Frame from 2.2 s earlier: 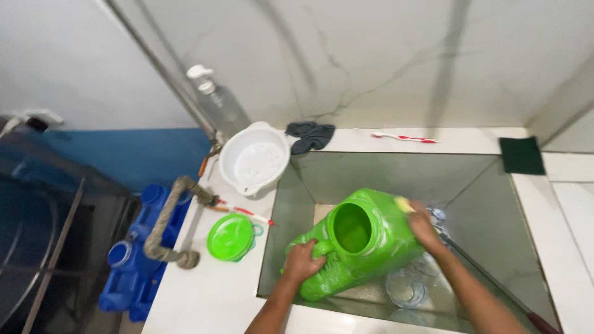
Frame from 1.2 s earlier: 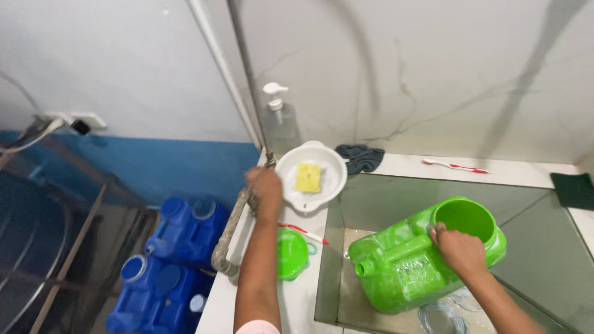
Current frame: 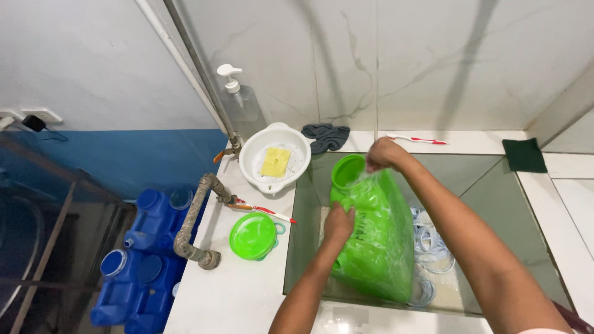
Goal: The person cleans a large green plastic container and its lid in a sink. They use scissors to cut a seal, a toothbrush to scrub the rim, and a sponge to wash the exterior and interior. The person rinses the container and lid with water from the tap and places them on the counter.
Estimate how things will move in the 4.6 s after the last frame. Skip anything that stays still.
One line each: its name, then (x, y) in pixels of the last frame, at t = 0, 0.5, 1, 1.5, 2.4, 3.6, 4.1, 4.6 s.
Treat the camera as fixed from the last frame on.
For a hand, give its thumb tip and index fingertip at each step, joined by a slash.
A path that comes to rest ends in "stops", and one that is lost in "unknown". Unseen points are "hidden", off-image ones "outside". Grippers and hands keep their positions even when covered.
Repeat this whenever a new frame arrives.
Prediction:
large green plastic container: (373, 232) (377, 230) (406, 216) (383, 219) (386, 231) (377, 244) (309, 229) (310, 230)
teal-handled scissors: (278, 228) (278, 228) (278, 228) (278, 228) (270, 232) (408, 166) (497, 228) (497, 217)
left hand: (354, 210)/(338, 205) (354, 221)/(340, 208) (398, 192)/(393, 177) (377, 194)/(360, 189) (374, 240)/(362, 229) (309, 242)/(306, 222) (216, 206)/(212, 209) (210, 205)/(214, 209)
right hand: (367, 157)/(366, 161) (372, 150)/(369, 157) (373, 150)/(369, 156) (367, 158)/(363, 164) (275, 237)/(269, 230) (418, 176)/(422, 169) (515, 243)/(510, 223) (521, 226)/(510, 208)

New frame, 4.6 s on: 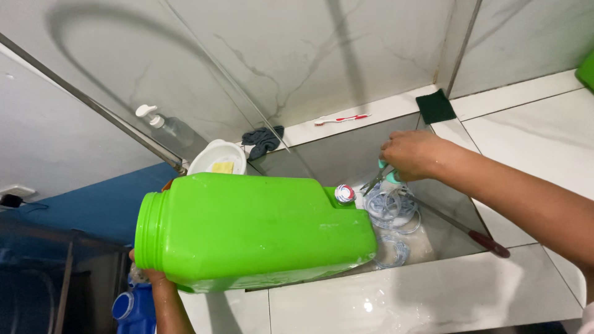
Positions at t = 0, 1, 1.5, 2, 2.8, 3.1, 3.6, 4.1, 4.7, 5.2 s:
large green plastic container: (260, 230) (260, 232) (256, 230) (260, 229) (285, 226) (284, 234) (283, 223) (324, 211) (320, 205) (323, 193)
teal-handled scissors: (382, 175) (375, 194) (380, 189) (369, 195) (333, 152) (348, 165) (380, 141) (389, 111) stops
printed plastic cap seal: (344, 193) (345, 197) (341, 189) (339, 184) (351, 178) (352, 178) hidden hidden hidden hidden
left hand: (156, 233)/(162, 235) (162, 228)/(160, 230) (161, 240)/(160, 240) (162, 235)/(159, 238) (204, 239)/(194, 247) (185, 248)/(181, 249) (195, 247)/(188, 247) (283, 216)/(271, 216) (298, 198)/(296, 200) (302, 170)/(300, 170)
right hand: (399, 178)/(390, 165) (393, 204)/(395, 194) (394, 201)/(392, 184) (382, 204)/(382, 193) (338, 163)/(340, 163) (350, 176)/(349, 172) (382, 144)/(386, 141) (348, 115)/(349, 114) (286, 145)/(283, 154) (282, 142)/(279, 147)

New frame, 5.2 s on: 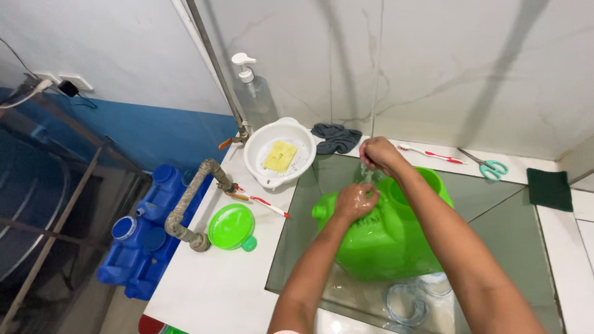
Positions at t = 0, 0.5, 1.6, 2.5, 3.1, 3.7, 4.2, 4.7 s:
large green plastic container: (390, 230) (408, 228) (383, 230) (382, 233) (387, 239) (388, 237) (383, 235) (382, 233)
red and white toothbrush: (432, 154) (432, 154) (441, 162) (414, 252) (415, 222) (419, 219) (422, 175) (423, 146)
left hand: (378, 195)/(373, 194) (406, 200)/(408, 186) (363, 207)/(355, 204) (366, 212)/(357, 206) (375, 219)/(365, 210) (373, 221)/(362, 211) (374, 230)/(363, 215) (366, 227)/(354, 216)
right hand: (366, 154)/(361, 159) (373, 159)/(367, 166) (450, 177)/(449, 172) (428, 264)/(410, 245) (434, 246)/(417, 221) (435, 244)/(417, 217) (426, 184)/(418, 175) (411, 154)/(407, 147)

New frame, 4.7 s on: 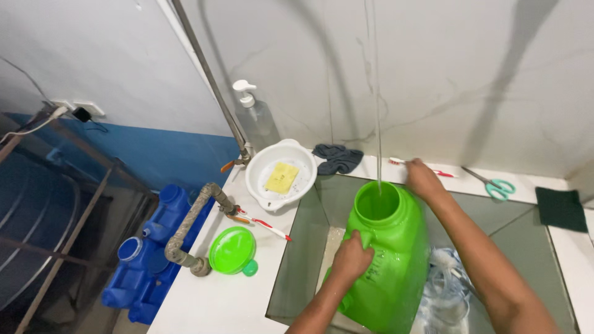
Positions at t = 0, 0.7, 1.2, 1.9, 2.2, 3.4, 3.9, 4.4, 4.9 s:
large green plastic container: (385, 258) (389, 263) (412, 266) (372, 253) (343, 207) (391, 209) (463, 267) (415, 254) (380, 268)
left hand: (368, 251)/(356, 240) (365, 237)/(355, 222) (398, 238)/(388, 223) (309, 259)/(319, 262) (299, 267)/(318, 267) (194, 236)/(218, 213) outside (324, 207)/(311, 189) (362, 251)/(351, 235)
right hand: (411, 175)/(407, 168) (380, 187)/(376, 195) (377, 187)/(373, 192) (368, 218)/(353, 187) (333, 126)/(342, 93) (448, 174)/(457, 157) (456, 216)/(457, 199) (519, 245)/(529, 221) (371, 210)/(367, 199)

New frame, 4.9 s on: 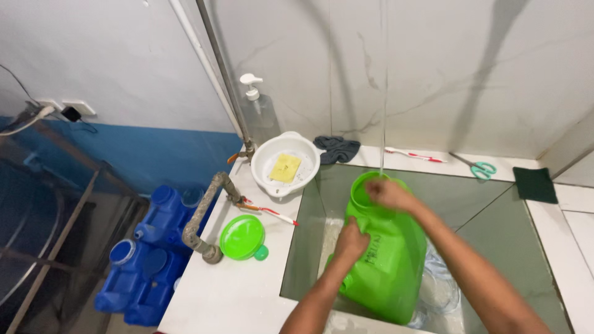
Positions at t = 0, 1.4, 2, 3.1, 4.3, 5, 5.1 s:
large green plastic container: (382, 249) (371, 249) (403, 262) (345, 243) (357, 243) (396, 247) (397, 249)
dark green scouring pad: (535, 185) (535, 185) (540, 201) hidden (467, 200) (533, 179) (533, 179)
left hand: (365, 234)/(354, 221) (357, 236)/(345, 227) (381, 263)/(381, 246) (270, 273)/(267, 250) (296, 254)/(294, 231) (362, 233)/(357, 219) (370, 226)/(370, 210)
right hand: (371, 196)/(367, 186) (371, 175)/(374, 180) (517, 213)/(537, 195) (405, 176)/(386, 188) (474, 193)/(464, 196) (371, 170)/(367, 176) (374, 169)/(370, 176)

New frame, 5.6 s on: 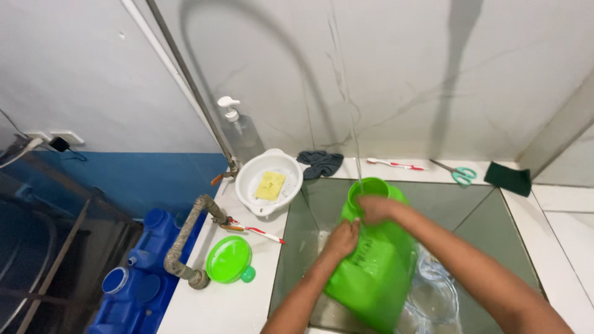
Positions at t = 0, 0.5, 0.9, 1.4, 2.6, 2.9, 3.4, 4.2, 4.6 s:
large green plastic container: (373, 255) (350, 243) (320, 231) (318, 219) (468, 220) (469, 207) (468, 190) (471, 186) (414, 267)
orange tap valve handle: (235, 228) (235, 228) (235, 228) hidden (206, 213) (207, 216) (220, 232) (232, 238) (232, 238)
left hand: (358, 219)/(350, 229) (295, 266)/(308, 265) (248, 283)/(272, 280) (190, 281)/(215, 266) (215, 208)/(212, 203) (215, 212)/(209, 207) (251, 229)/(233, 222) (268, 220)/(271, 208) (381, 254)/(380, 226)
right hand: (362, 220)/(358, 208) (335, 192)/(335, 164) (322, 125)/(331, 103) (391, 144)/(392, 138) (415, 243)/(414, 229) (416, 239)/(417, 223) (419, 236)/(425, 218) (457, 237)/(472, 212) (412, 244)/(406, 211)

